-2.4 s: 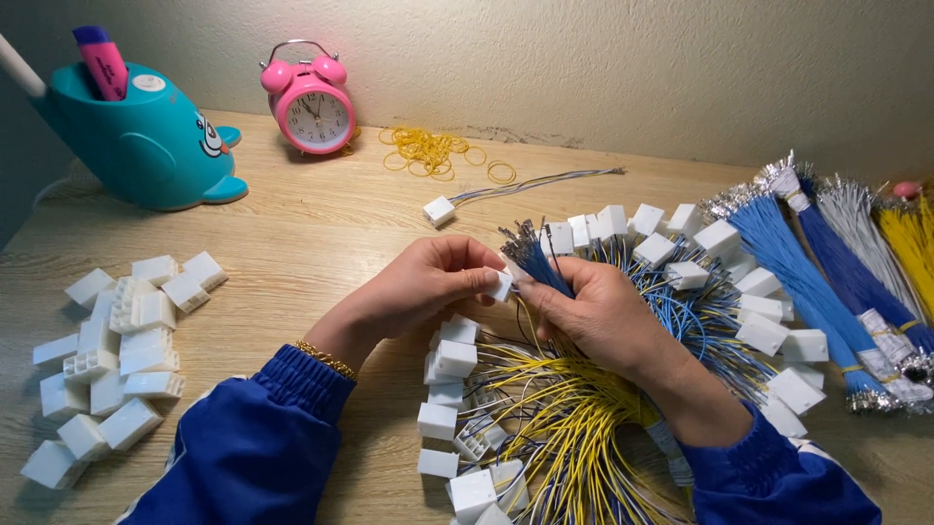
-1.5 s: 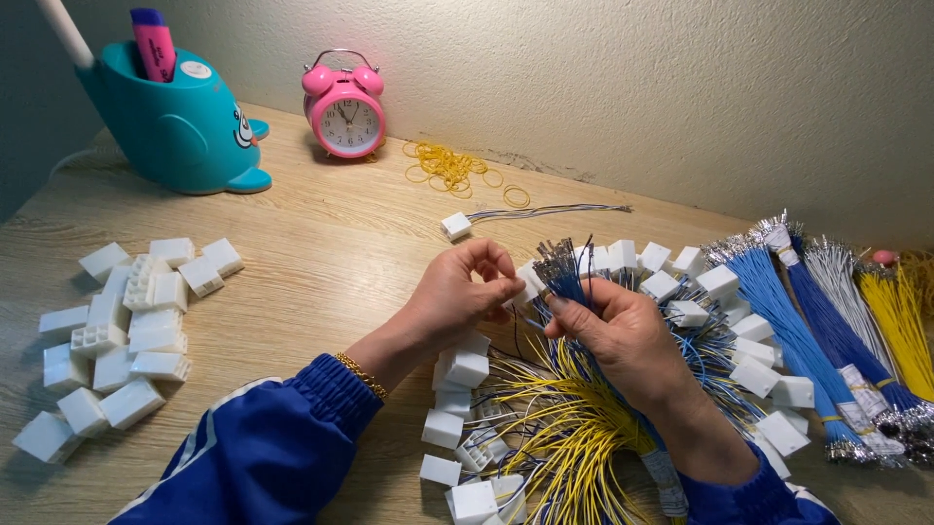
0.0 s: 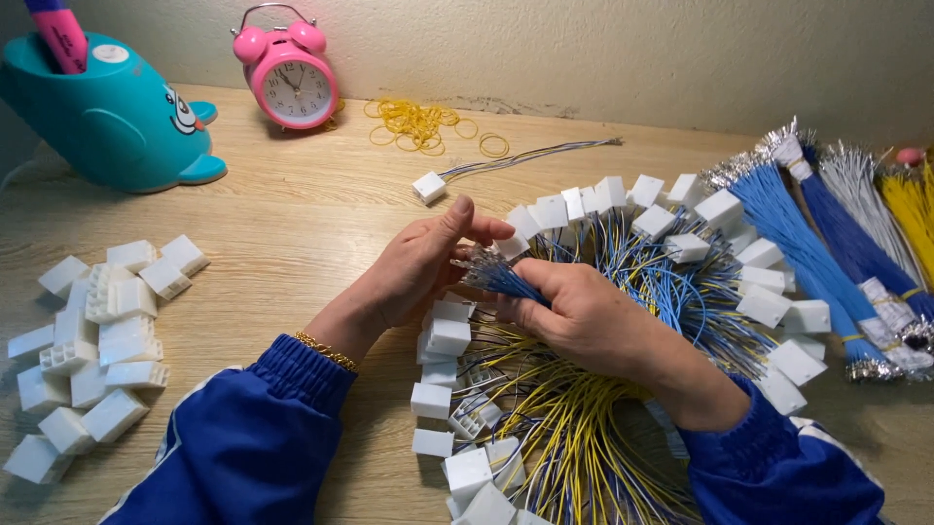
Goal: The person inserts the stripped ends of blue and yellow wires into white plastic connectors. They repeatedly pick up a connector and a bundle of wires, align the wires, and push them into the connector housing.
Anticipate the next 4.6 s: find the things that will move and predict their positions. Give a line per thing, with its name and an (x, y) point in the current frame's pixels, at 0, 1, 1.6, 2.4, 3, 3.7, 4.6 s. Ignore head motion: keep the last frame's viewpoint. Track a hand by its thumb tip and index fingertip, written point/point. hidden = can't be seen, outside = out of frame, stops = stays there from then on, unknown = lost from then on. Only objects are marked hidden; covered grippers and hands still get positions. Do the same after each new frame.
bundle of blue wires: (505, 280) (518, 256) (514, 258) (512, 256) (510, 255) (547, 218) (516, 234)
white plastic connector: (509, 245) (493, 264) hidden hidden hidden hidden hidden
white plastic connector: hidden (468, 298) (478, 282) (488, 282) (492, 282) (486, 257) (492, 261)
left hand: (467, 201)/(511, 234) (454, 309)/(478, 291) (469, 304)/(482, 277) (483, 305)/(490, 280) (489, 302)/(495, 281) (488, 276)/(496, 251) (491, 248)/(498, 236)
right hand: (500, 294)/(512, 312) (500, 282)/(514, 302) (519, 293)/(527, 308) (516, 284)/(528, 304) (512, 283)/(523, 300) (526, 242)/(531, 254) (517, 245)/(510, 282)

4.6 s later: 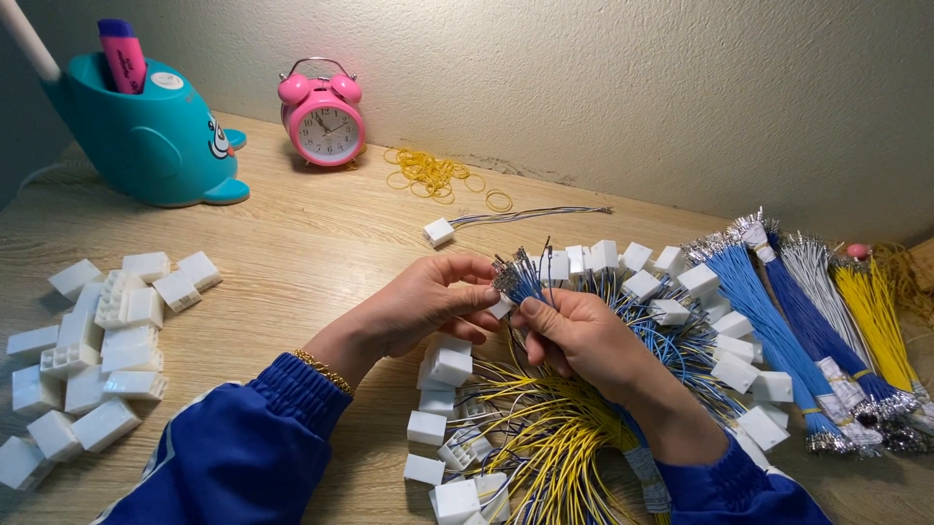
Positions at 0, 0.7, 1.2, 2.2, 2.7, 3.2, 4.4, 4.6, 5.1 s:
bundle of blue wires: (525, 284) (539, 279) (535, 286) (530, 303) (530, 304) (519, 304) stops
white plastic connector: hidden hidden hidden hidden (469, 348) (475, 323) (483, 322) stops
left hand: (502, 294)/(507, 285) (501, 293)/(501, 298) (507, 302)/(505, 301) (484, 328)/(472, 331) (467, 342)/(473, 349) (486, 327)/(492, 319) (487, 321)/(488, 320) stops
right hand: (527, 294)/(516, 328) (528, 301)/(535, 313) (528, 307)/(532, 327) (529, 324)/(527, 347) (525, 323)/(520, 341) (515, 328)/(517, 346) stops

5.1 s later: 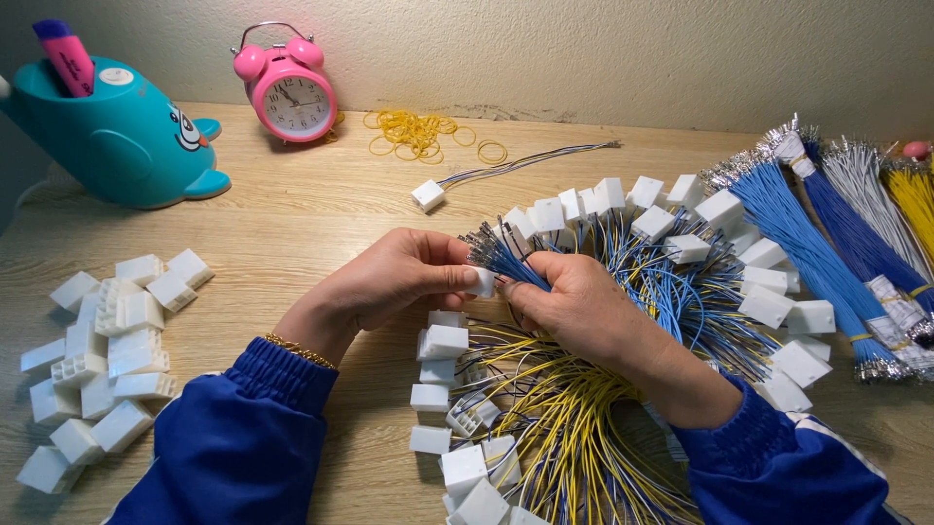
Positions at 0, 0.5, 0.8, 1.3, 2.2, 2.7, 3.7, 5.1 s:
bundle of blue wires: (504, 258) (505, 256) (536, 230) (508, 244) (508, 241) (521, 235) (514, 259) (519, 249)
white plastic connector: (480, 281) (485, 283) (484, 270) stops
white plastic connector: hidden hidden hidden hidden hidden hidden (442, 312) (454, 296)
left hand: (484, 283)/(483, 275) (492, 284)/(485, 274) (484, 277)/(478, 259) (486, 261)/(489, 246) (476, 239)/(485, 237) (475, 242)/(478, 249) (470, 248)/(489, 242) (458, 321)/(460, 295)
right hand: (503, 288)/(515, 308) (505, 285)/(512, 303) (509, 251)/(513, 269) (498, 261)/(510, 289) (510, 251)/(505, 289) (498, 257)/(514, 281) (493, 287)/(498, 306) (517, 293)/(504, 295)

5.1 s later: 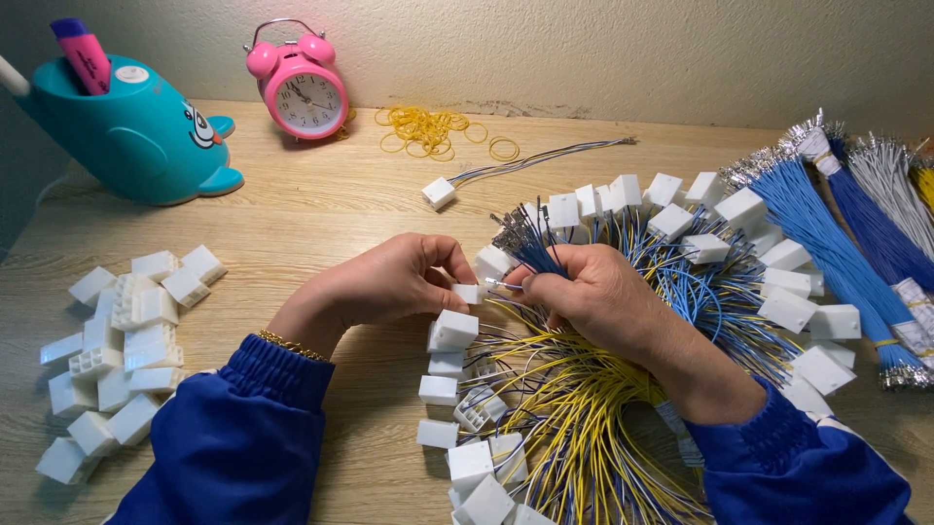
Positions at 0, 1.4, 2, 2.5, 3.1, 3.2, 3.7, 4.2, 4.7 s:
bundle of blue wires: (531, 248) (522, 258) (524, 253) (522, 256) (523, 253) (521, 253) (528, 241) (540, 229) (523, 242)
white plastic connector: (495, 262) (495, 268) (497, 264) (495, 265) (502, 265) (503, 263) (506, 251) (503, 235) hidden
white plastic connector: (464, 295) (479, 289) (479, 287) (482, 287) (484, 285) (485, 285) (490, 278) (487, 263) (492, 262)
left hand: (468, 320)/(470, 293) (480, 315)/(457, 286) (486, 318)/(460, 290) (488, 318)/(461, 290) (492, 317)/(490, 275) (491, 316)/(488, 276) (496, 310)/(491, 276) (494, 270)/(496, 259) (496, 260)/(496, 255)
right hand: (529, 292)/(515, 294) (517, 299)/(535, 317) (513, 286)/(529, 307) (516, 284)/(527, 297) (514, 288)/(526, 301) (514, 290)/(524, 301) (503, 274)/(520, 303) (518, 249)/(529, 263) (491, 258)/(506, 276)

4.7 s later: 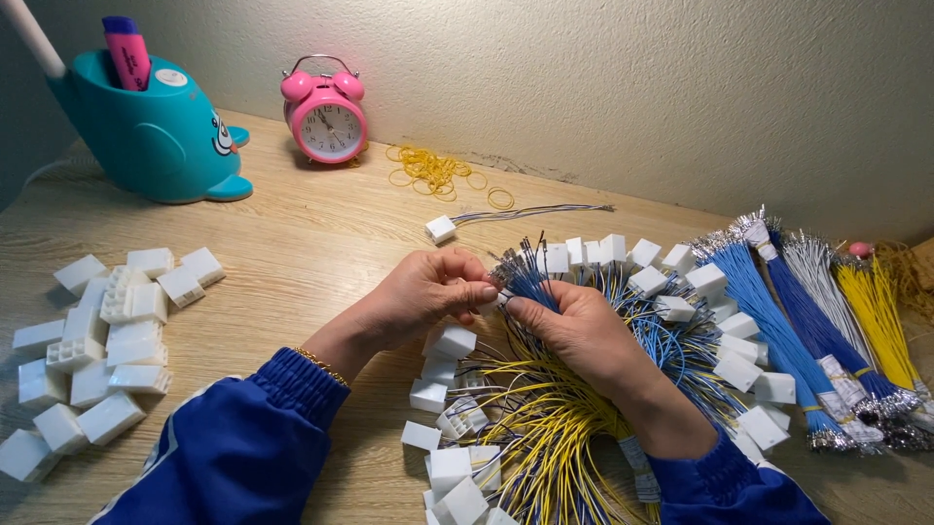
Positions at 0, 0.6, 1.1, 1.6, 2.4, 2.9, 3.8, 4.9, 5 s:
bundle of blue wires: (528, 281) (532, 280) (529, 282) (524, 289) (565, 246) (527, 273) (538, 290) (509, 302) (509, 301)
white plastic connector: (496, 296) (497, 292) (498, 286) (498, 294) (526, 263) (497, 284) (490, 293) hidden hidden
white plastic connector: hidden hidden hidden hidden hidden hidden (435, 389) (454, 328) (454, 328)
white plastic connector: hidden hidden hidden hidden hidden (447, 426) (428, 389) stops
left hand: (495, 296)/(493, 291) (493, 300)/(497, 284) (493, 305)/(492, 284) (483, 302)/(470, 293) (510, 501)/(517, 492) (428, 449)/(482, 398) (404, 398)/(471, 379) (451, 307)/(476, 314) (451, 307)/(477, 314)
right hand: (500, 292)/(509, 311) (519, 300)/(520, 311) (517, 299)/(516, 325) (510, 304)/(504, 323) (545, 258)/(546, 268) (507, 295)/(501, 297) (512, 296)/(516, 321) (503, 324)/(511, 346) (502, 321)/(508, 344)

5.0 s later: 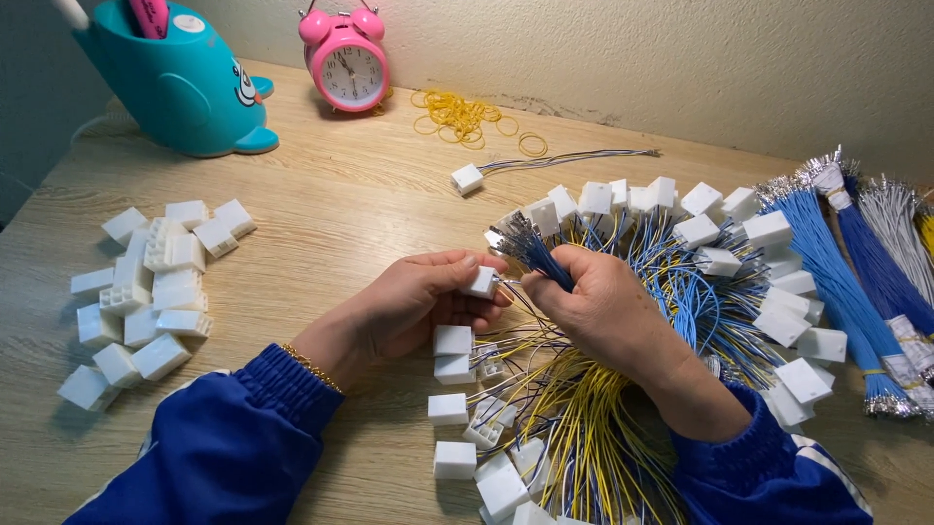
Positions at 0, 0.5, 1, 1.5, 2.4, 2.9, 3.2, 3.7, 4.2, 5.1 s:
bundle of blue wires: (537, 254) (528, 258) (530, 249) (534, 235) (521, 250) (524, 249) (527, 264) (541, 238) (548, 243) (538, 257)
white plastic connector: (480, 281) (488, 281) (491, 275) (505, 251) (491, 271) (496, 259) (499, 252) (504, 239) (508, 241) (481, 279)
white plastic connector: (452, 340) (452, 340) (452, 340) (452, 340) (452, 340) (452, 340) (452, 340) (452, 340) (452, 340) (458, 315)
left hand: (477, 260)/(504, 268) (489, 263)/(507, 271) (491, 264)/(501, 263) (494, 258)/(498, 240) (498, 264)/(500, 257) (495, 258)/(492, 239) (498, 260)/(492, 233) (503, 261)/(492, 225) (502, 268)/(495, 227) (456, 333)/(473, 312)
right hand: (529, 275)/(535, 298) (525, 277)/(529, 296) (524, 270)/(521, 283) (524, 253)/(527, 275) (517, 263)/(518, 304) (523, 263)/(516, 300) (505, 290)/(506, 292) (528, 255)/(530, 279) (529, 267)/(539, 287) (524, 277)/(535, 295)

